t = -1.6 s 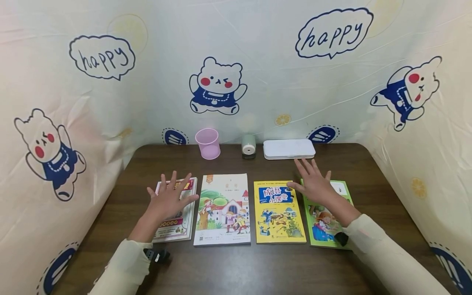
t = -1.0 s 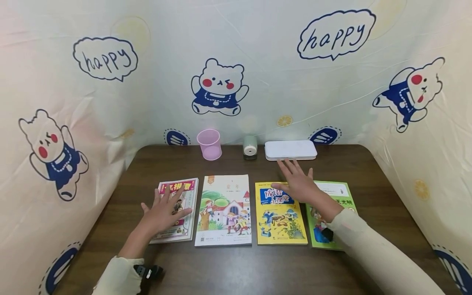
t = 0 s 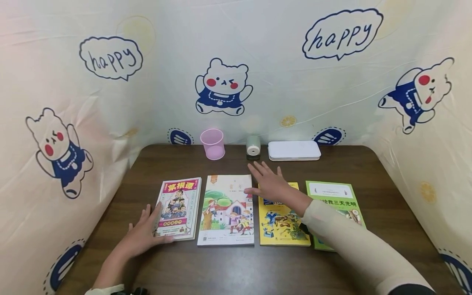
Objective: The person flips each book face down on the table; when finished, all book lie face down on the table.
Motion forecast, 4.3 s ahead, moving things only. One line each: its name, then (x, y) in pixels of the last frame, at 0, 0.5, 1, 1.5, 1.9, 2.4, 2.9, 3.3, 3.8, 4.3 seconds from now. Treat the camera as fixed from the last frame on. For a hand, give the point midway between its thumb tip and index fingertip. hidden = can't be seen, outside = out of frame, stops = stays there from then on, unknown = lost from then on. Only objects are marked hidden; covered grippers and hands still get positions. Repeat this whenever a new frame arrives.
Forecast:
left hand: (159, 219) (152, 226) (152, 228) (153, 228) (152, 228) (152, 228) (151, 225) (149, 219) (146, 214) (152, 214)
right hand: (239, 177) (224, 177) unknown

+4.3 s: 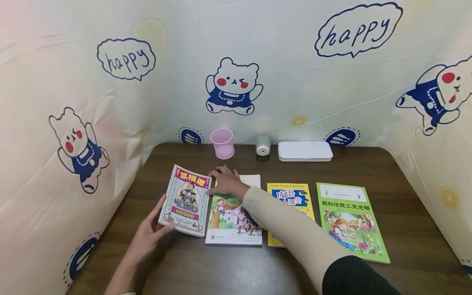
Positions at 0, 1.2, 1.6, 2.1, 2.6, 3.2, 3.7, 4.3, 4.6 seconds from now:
pale mint book with pink title: (187, 200) (190, 197) (186, 196) (175, 196) (183, 197) (187, 201) stops
left hand: (162, 210) (170, 208) (171, 209) (173, 214) (176, 212) (175, 216) (173, 220) (169, 222) (169, 222)
right hand: (200, 184) (183, 170) (178, 160) (177, 162) (185, 166) (194, 175) (197, 179) (200, 183) (200, 184)

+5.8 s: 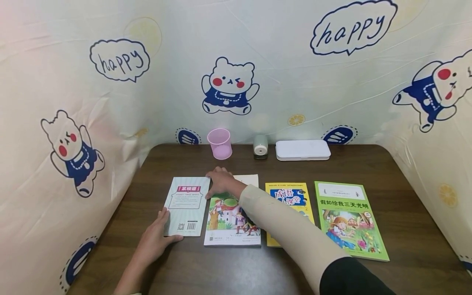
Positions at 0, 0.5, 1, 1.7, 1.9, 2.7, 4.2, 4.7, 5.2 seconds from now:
right hand: (198, 186) (199, 186) (203, 184) (212, 184) (218, 183) (242, 183) (247, 182) stops

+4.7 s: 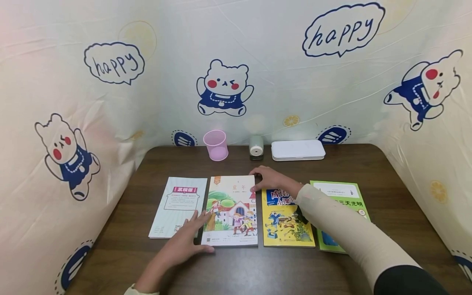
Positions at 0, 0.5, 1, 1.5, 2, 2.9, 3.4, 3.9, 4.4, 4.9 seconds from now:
white textbook with illustrated cover: (231, 210) (231, 210) (231, 210) (231, 208) (230, 207) (230, 203) (227, 202) (226, 201) (220, 199) (212, 199)
left hand: (207, 232) (206, 233) (205, 231) (204, 223) (203, 220) (205, 215) (204, 213) (204, 213) (203, 214) (202, 218)
right hand: (243, 182) (243, 183) (243, 183) (243, 183) (244, 183) (242, 182) (230, 176) (218, 166) (211, 153) (208, 155)

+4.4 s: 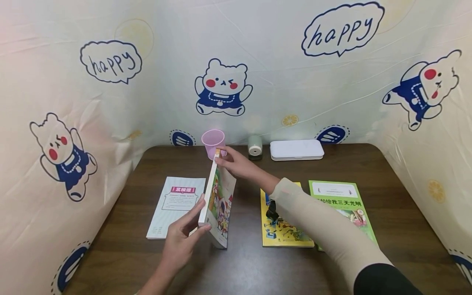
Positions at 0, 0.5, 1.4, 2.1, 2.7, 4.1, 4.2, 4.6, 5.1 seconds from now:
white textbook with illustrated cover: (219, 199) (210, 200) (221, 201) (225, 204) (227, 207) (231, 210) (232, 210) (228, 209) (227, 209)
left hand: (201, 215) (200, 219) (222, 218) (231, 224) (232, 235) (235, 237) (234, 236) (231, 236) (230, 237)
right hand: (209, 153) (207, 155) (221, 163) (231, 169) (236, 175) (245, 184) stops

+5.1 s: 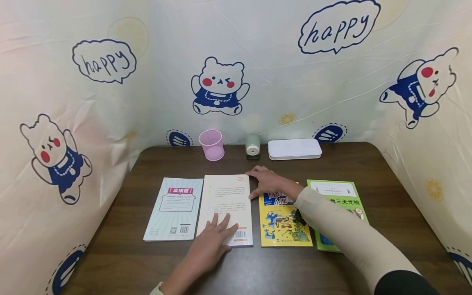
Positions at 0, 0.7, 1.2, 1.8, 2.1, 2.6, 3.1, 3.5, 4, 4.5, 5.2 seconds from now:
right hand: (240, 185) (243, 184) (251, 185) (266, 187) (276, 188) (284, 189) stops

